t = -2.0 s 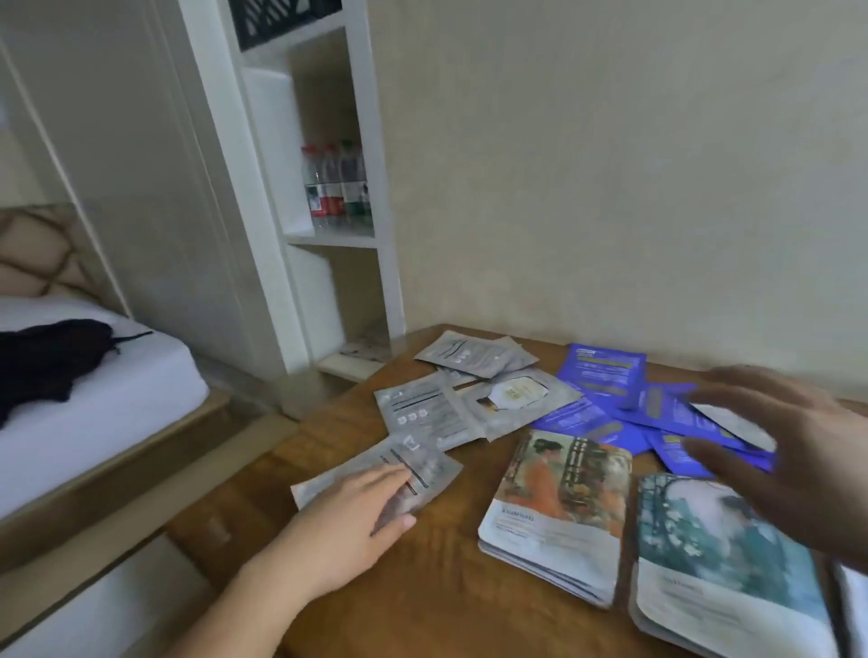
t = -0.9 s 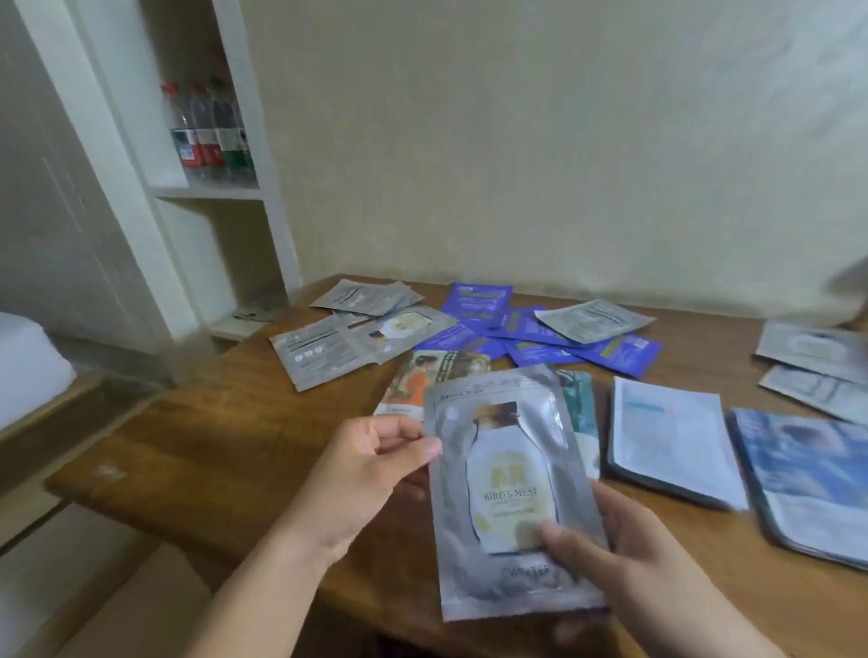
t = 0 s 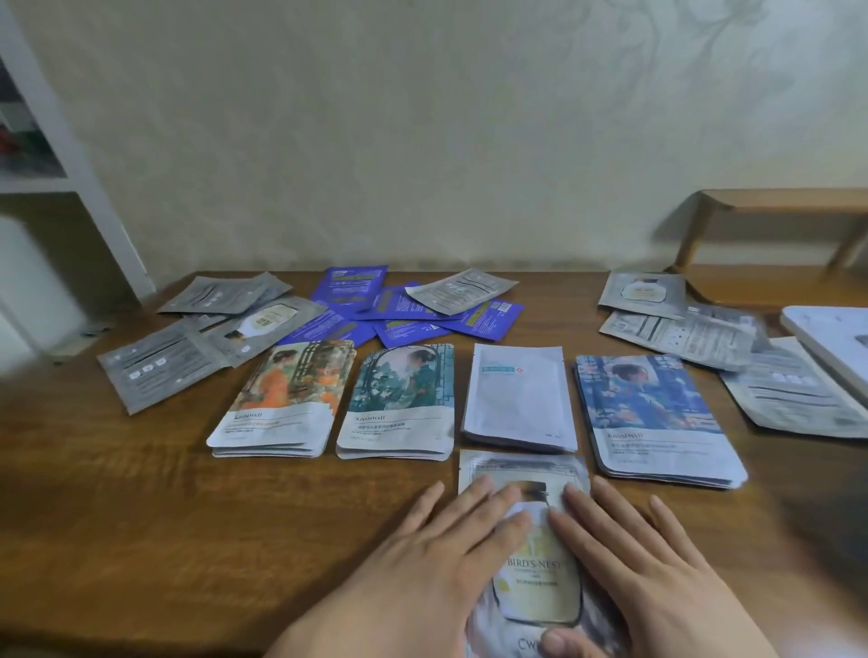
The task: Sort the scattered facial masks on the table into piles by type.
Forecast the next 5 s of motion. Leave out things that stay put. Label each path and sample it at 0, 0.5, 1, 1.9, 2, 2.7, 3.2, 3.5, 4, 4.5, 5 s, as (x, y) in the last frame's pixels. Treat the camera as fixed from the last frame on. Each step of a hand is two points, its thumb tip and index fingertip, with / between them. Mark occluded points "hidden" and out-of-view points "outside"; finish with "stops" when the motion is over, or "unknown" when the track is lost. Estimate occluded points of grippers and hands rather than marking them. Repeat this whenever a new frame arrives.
silver bird's nest mask packet: (532, 559) (536, 553) (537, 538) (537, 538) (537, 538) (537, 538) (537, 538) (537, 538) (537, 538) (537, 538) hidden
silver bird's nest mask packet: (163, 364) (163, 364) (163, 364) (163, 364) (163, 364) (167, 350) (143, 451) (117, 517) (66, 518) (248, 413) (536, 526)
stack of white mask packets: (519, 395) (519, 395) (519, 395) (506, 369) stops
left hand: (513, 650)/(524, 525) (517, 601)/(532, 507) (494, 427)/(483, 362) (440, 454)/(434, 362) (440, 448)/(431, 370) (219, 373)/(202, 333) (89, 527)/(98, 450) (31, 637)/(45, 550) outside (187, 487)/(129, 419) (522, 646)/(525, 595)
right hand: (536, 627)/(547, 508) (550, 607)/(552, 495) (527, 453)/(520, 384) (523, 405)/(526, 363) (514, 403)/(520, 365) (395, 366)/(396, 344) (113, 405)/(129, 388) (58, 462)/(95, 430) outside (236, 342)/(230, 349) (547, 412)/(553, 424)

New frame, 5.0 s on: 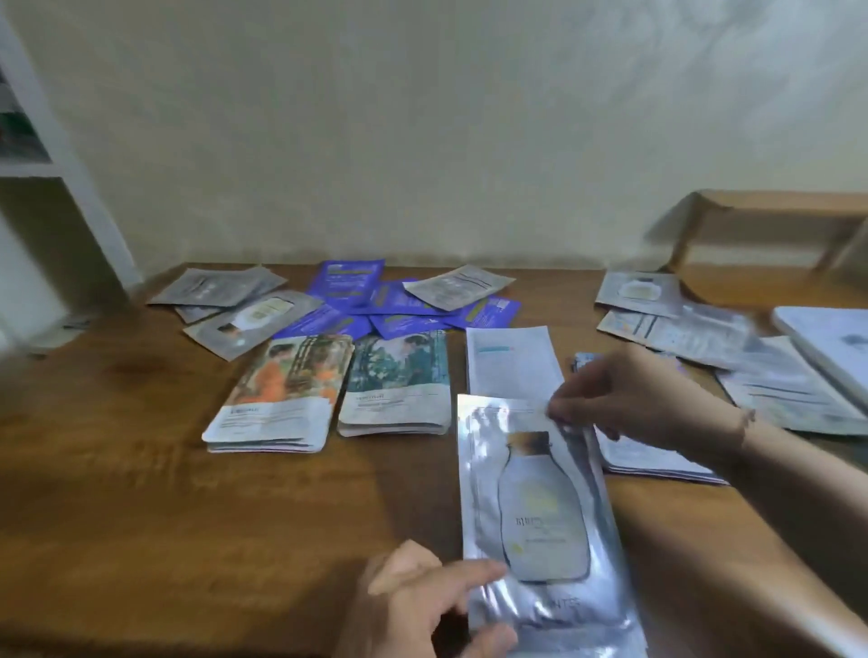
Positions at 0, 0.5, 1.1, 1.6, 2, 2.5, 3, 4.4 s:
silver bird's nest mask packet: (542, 522) (551, 547) (545, 533) hidden hidden hidden hidden hidden
silver bird's nest mask packet: (254, 322) (254, 322) (254, 322) (275, 321) (241, 360) (83, 487) (97, 503) (550, 541)
left hand: (534, 642)/(537, 590) (514, 638)/outside (423, 606)/(438, 635) (249, 323)/(247, 298) (179, 381)/(194, 366) outside outside outside/(541, 610)
right hand: (552, 409)/(559, 420) (565, 452)/(579, 452) (564, 447)/(580, 460) (321, 324)/(332, 326) (228, 338)/(228, 337) outside/(22, 557) outside/(15, 426) (545, 450)/(540, 435)

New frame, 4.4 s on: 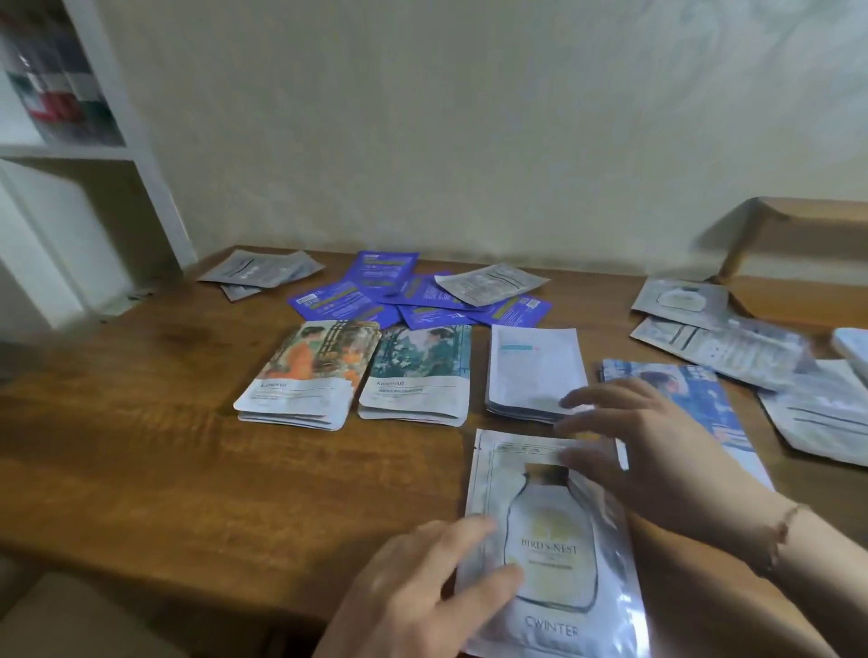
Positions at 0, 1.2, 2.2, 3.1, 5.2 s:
silver bird's nest mask packet: (553, 543) (496, 438) hidden hidden hidden
silver bird's nest mask packet: (251, 267) (251, 267) (198, 338) (103, 345) (552, 496)
left hand: outside/(533, 606) (401, 429)/(408, 409) (163, 373)/(175, 326) outside/(153, 391) unknown
right hand: (555, 450)/(552, 435) (460, 467)/(440, 409) (207, 303)/(213, 304) (64, 285)/(65, 287) unknown

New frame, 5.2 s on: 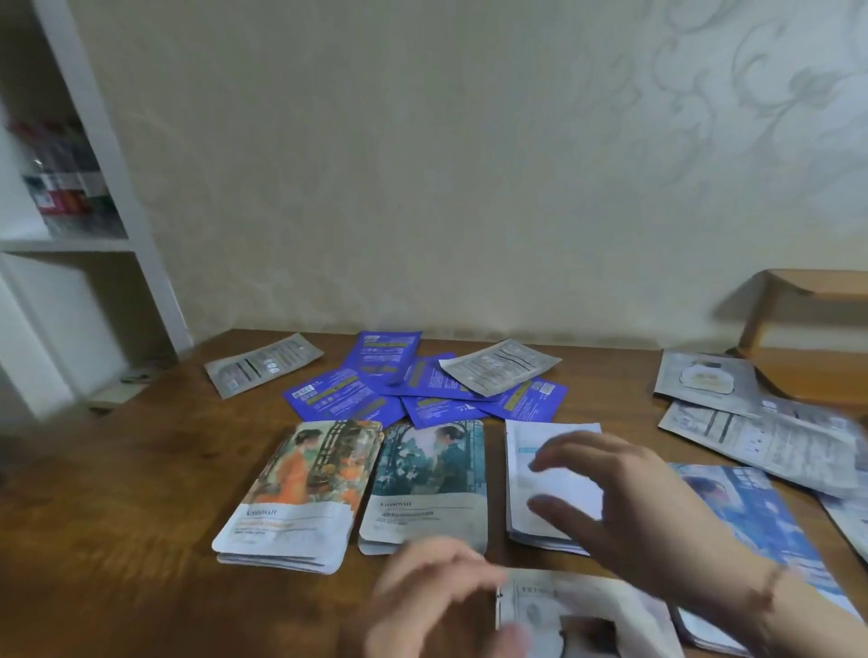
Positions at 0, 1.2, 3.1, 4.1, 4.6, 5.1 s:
silver bird's nest mask packet: (499, 366) (499, 335) outside stops
silver bird's nest mask packet: (757, 445) (757, 445) (757, 445) (759, 424) (796, 388) (646, 564)

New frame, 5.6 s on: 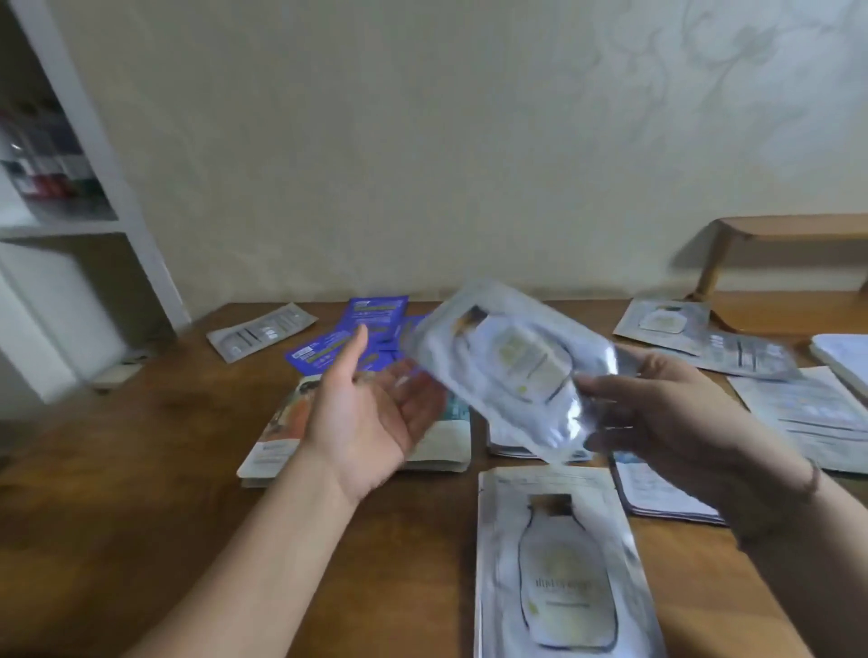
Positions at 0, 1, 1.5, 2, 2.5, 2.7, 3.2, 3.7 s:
silver bird's nest mask packet: (515, 364) (569, 585) (519, 550) (537, 496) stops
silver bird's nest mask packet: (663, 323) (663, 323) (663, 323) (663, 323) (664, 315) (668, 316) (659, 318) (633, 325)
left hand: (386, 324)/(430, 352) (547, 617)/(539, 540) unknown
right hand: (571, 389)/(562, 382) (566, 464)/(560, 445) (545, 561)/(531, 495) (678, 352)/(677, 329) (649, 322)/(650, 336) (678, 314)/(674, 320) (692, 335)/(686, 343) (672, 280)/(664, 275)

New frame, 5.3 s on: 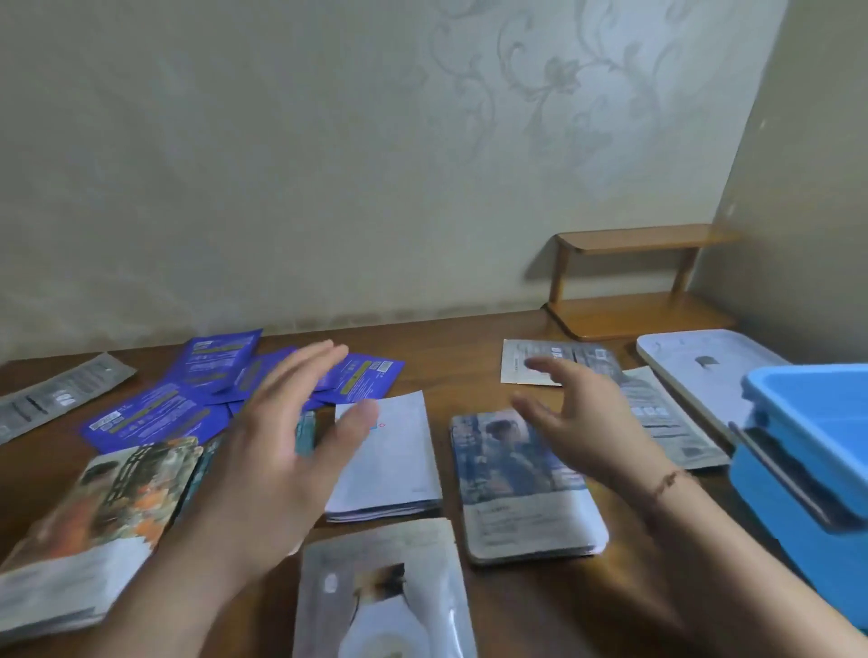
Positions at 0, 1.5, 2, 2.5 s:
silver bird's nest mask packet: (559, 361) (488, 332) (421, 438) (304, 430)
left hand: (382, 399)/(359, 336) (464, 333)/(468, 327) (376, 400)/(368, 375) (123, 472)/(287, 449)
right hand: (506, 393)/(519, 355) (529, 364)/(516, 349) unknown

